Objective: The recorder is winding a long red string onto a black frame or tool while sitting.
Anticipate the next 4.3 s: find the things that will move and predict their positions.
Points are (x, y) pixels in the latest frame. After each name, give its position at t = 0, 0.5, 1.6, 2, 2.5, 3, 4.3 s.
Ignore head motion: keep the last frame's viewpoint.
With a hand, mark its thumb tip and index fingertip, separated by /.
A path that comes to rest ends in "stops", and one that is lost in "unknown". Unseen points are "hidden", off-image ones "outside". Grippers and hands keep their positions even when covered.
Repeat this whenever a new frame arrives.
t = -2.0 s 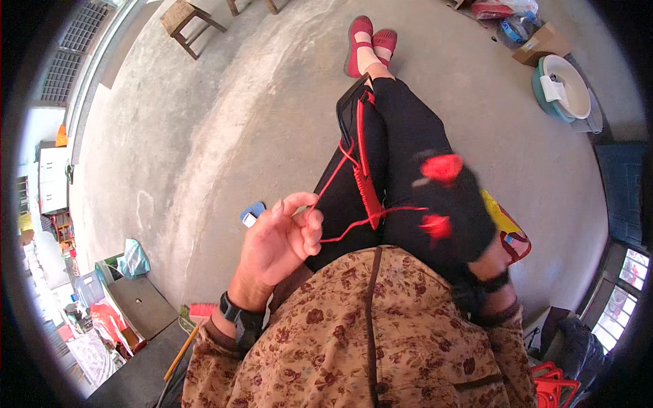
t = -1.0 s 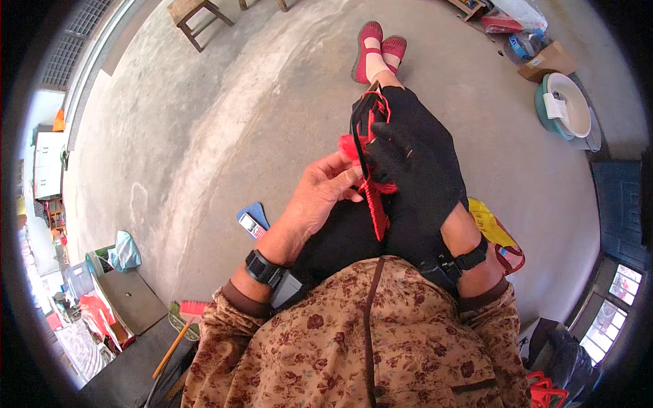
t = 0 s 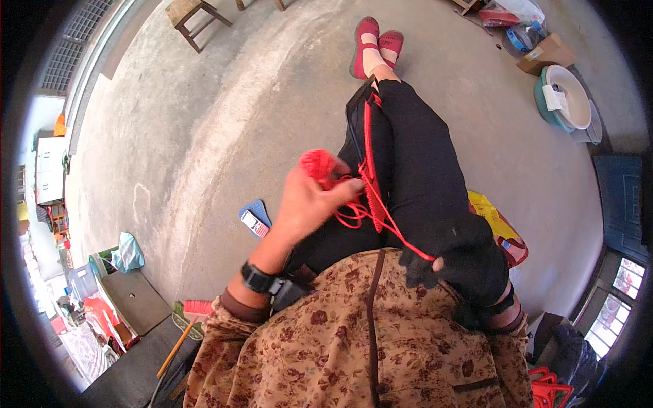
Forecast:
bundle of red string: (329, 180) (291, 127) (381, 182) (425, 178) (350, 156) (206, 214) (397, 148)
left hand: (352, 180)/(342, 177) (302, 143)/(299, 129) (291, 225)/(309, 224) (280, 230)/(307, 224) (337, 145)/(349, 140) (195, 194)/(201, 199) (321, 156)/(318, 139)
right hand: (428, 275)/(427, 271) (441, 127)/(436, 109) (363, 182)/(368, 164) (404, 146)/(401, 141) (380, 151)/(377, 120) (379, 217)/(366, 199) (415, 154)/(415, 121)

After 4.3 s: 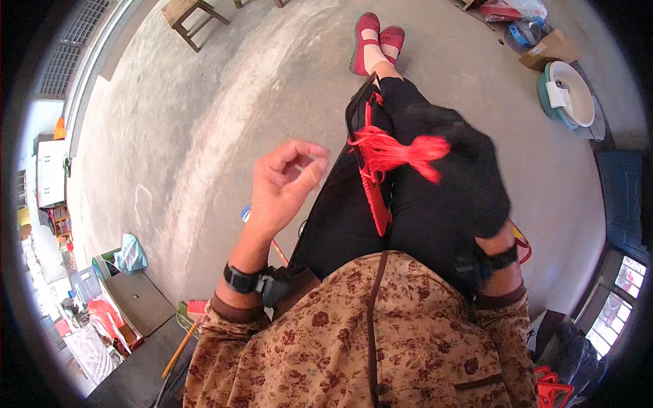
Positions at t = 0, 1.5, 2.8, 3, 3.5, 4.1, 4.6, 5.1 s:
bundle of red string: (400, 154) (356, 159) (304, 161) (337, 176) (478, 295) (431, 176) (373, 152) (247, 221)
left hand: (322, 160)/(318, 143) (346, 154)/(354, 143) (313, 157)/(310, 150) (334, 156)/(340, 158) (323, 170)/(357, 194) (315, 209)/(325, 223) (347, 153)/(355, 141) (211, 176)/(230, 189)
right hand: (419, 161)/(419, 126) (381, 137)/(384, 108) (423, 170)/(419, 112) (378, 149)/(371, 113) (456, 204)/(452, 191) (420, 138)/(398, 145) (387, 128)/(393, 109) (381, 125)/(381, 83)

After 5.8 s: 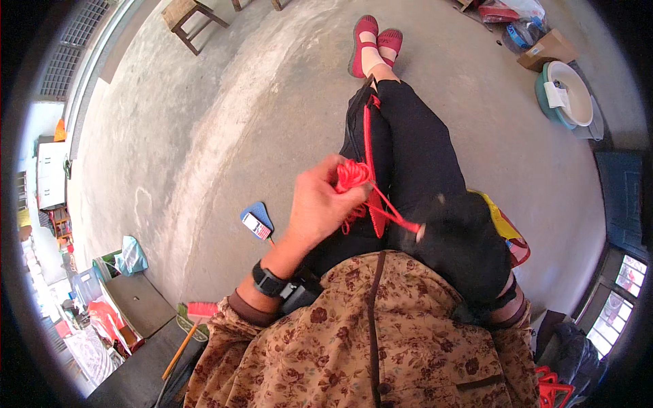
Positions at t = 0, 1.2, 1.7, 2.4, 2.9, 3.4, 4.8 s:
bundle of red string: (352, 184) (434, 196) (478, 155) (307, 162) (143, 231) (342, 169) (369, 179)
left hand: (366, 187)/(349, 178) (281, 175)/(326, 174) (281, 216)/(300, 229) (282, 146)/(296, 148) (108, 204)/(119, 220) (369, 181)/(350, 166) (285, 240)/(297, 240)
right hand: (409, 247)/(400, 232) (422, 175)/(406, 158) (480, 125)/(472, 117) (407, 118)/(401, 105) (367, 237)/(359, 220) (423, 278)/(415, 260) (358, 188)/(368, 164)

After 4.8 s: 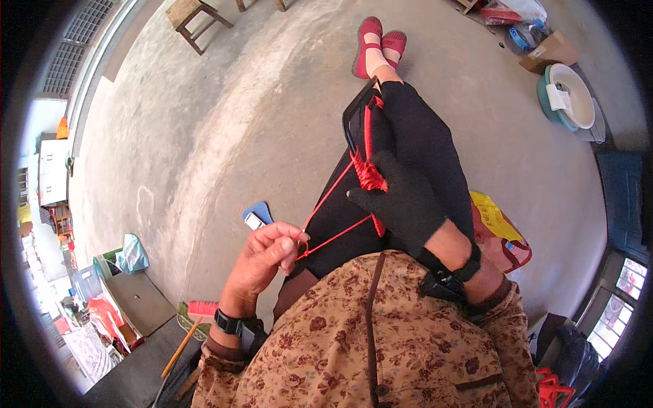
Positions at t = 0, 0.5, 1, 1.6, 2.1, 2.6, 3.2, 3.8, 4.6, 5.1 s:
bundle of red string: (372, 178) (402, 172) (485, 131) (378, 152) (253, 158) (211, 183) (294, 135) (448, 174) (372, 183) (372, 205)
left hand: (288, 238)/(300, 239) (317, 257)/(321, 249) (308, 250)/(306, 253) (350, 154)/(361, 142) (204, 151)/(230, 133) (195, 153)/(206, 159) (295, 141)/(291, 122) (332, 162)/(354, 173) (282, 250)/(286, 253) (337, 165)/(342, 161)
right hand: (361, 187)/(372, 164) (387, 175)/(401, 148) (471, 122)/(482, 114) (389, 123)/(391, 97) (394, 130)/(402, 91) (417, 256)/(402, 253) (449, 143)/(451, 118) (421, 181)/(424, 148) (356, 193)/(367, 169) (367, 225)/(375, 198)

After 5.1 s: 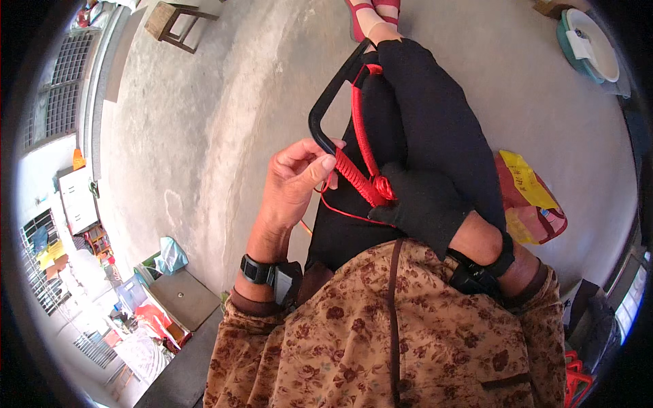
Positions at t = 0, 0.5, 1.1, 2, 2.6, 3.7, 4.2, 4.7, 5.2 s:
bundle of red string: (384, 189) (383, 190) (405, 120) (191, 227) (307, 165) (462, 276) (401, 177) (373, 104) (249, 174)
black metal frame partly wrapped in red: (345, 141) (344, 143) (340, 159) stops
left hand: (330, 157)/(338, 149) (336, 169)/(345, 161) (317, 152)/(328, 128) (167, 205)/(187, 216) (318, 159)/(310, 139) (299, 210)/(347, 215) (303, 245)/(312, 253) (318, 147)/(327, 119) (207, 168)/(231, 158)
right hand: (379, 213)/(387, 179) (380, 213)/(390, 183) (403, 79)/(405, 67) (364, 274)/(367, 254) (439, 190)/(435, 129) (439, 199)/(420, 167) (395, 149)/(378, 152) (393, 104)/(394, 94) (351, 125)/(355, 82)

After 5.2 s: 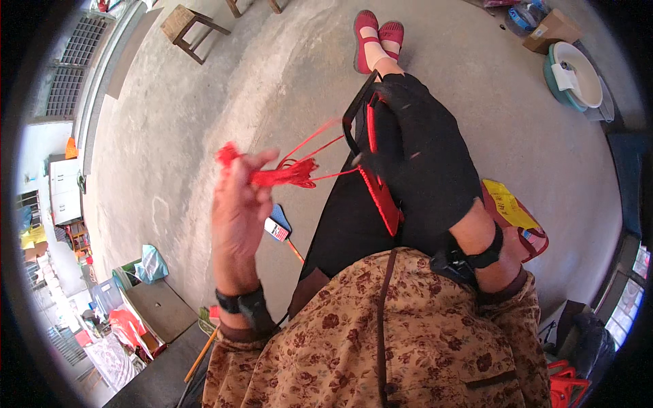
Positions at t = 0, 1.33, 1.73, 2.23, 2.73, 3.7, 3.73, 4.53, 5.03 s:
bundle of red string: (267, 171) (357, 147) (480, 299) (433, 182) (390, 146) (257, 184) (274, 181) (355, 147) hidden
left hand: (229, 159)/(251, 156) (340, 166)/(346, 142) (309, 171)/(351, 175) (304, 221)/(315, 233) (330, 142)/(342, 129) (261, 164)/(268, 166) (284, 168)/(287, 165) (342, 164)/(348, 150) (351, 156)/(347, 123)
right hand: (366, 136)/(373, 101) (378, 145)/(370, 133) (438, 205)/(430, 189) (420, 152)/(404, 153) (389, 123)/(388, 109) (416, 240)/(414, 237) (419, 243)/(417, 240) (378, 139)/(369, 123) (389, 161)/(383, 148)

